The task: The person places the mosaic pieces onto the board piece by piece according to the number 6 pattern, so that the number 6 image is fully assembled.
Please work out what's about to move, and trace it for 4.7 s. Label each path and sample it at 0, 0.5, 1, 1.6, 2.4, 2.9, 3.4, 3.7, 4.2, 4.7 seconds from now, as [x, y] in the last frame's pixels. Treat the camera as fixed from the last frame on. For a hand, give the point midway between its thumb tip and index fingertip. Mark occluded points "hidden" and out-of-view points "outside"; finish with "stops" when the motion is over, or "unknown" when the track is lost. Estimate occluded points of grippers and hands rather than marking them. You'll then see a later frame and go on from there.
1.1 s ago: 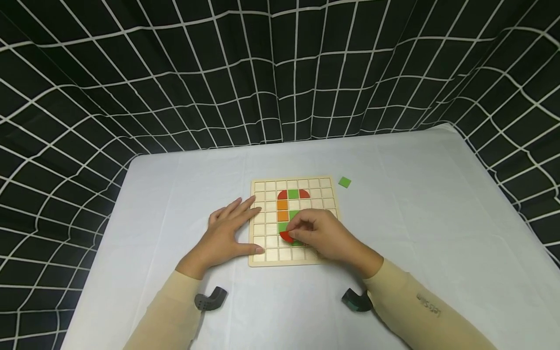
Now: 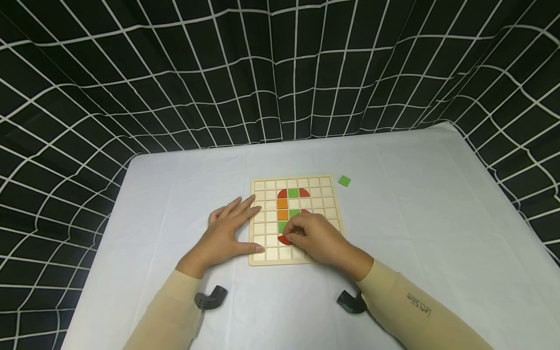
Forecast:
right hand: [291, 238] [291, 238] [290, 238] [299, 226] [308, 209] [321, 192] [340, 175] [349, 172] [352, 179] [352, 187]

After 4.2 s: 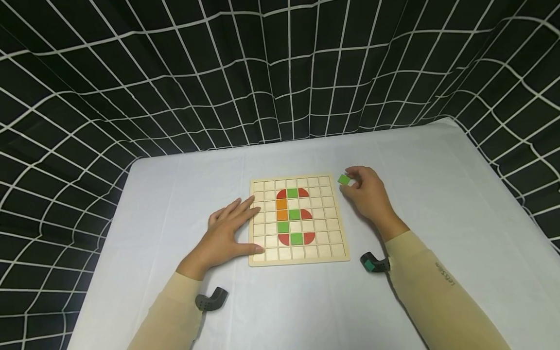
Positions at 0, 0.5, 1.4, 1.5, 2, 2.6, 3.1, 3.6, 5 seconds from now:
green square mosaic tile: [344, 180] [344, 185] [348, 189] [348, 189] [347, 188] [347, 186] [346, 190] [347, 188] [330, 198]
right hand: [351, 178] [352, 186] [355, 190] [355, 188] [353, 185] [353, 184] [352, 190] [354, 188] [334, 199]

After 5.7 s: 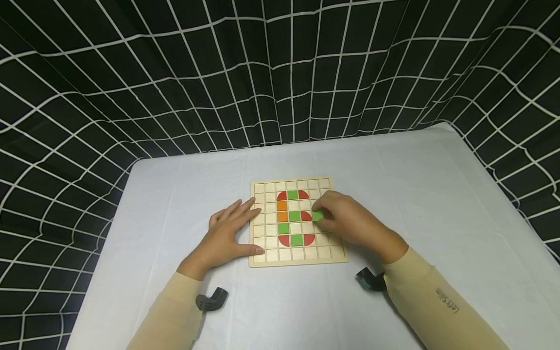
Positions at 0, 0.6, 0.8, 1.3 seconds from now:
green square mosaic tile: [318, 215] [309, 228] stops
right hand: [322, 218] [313, 228] stops

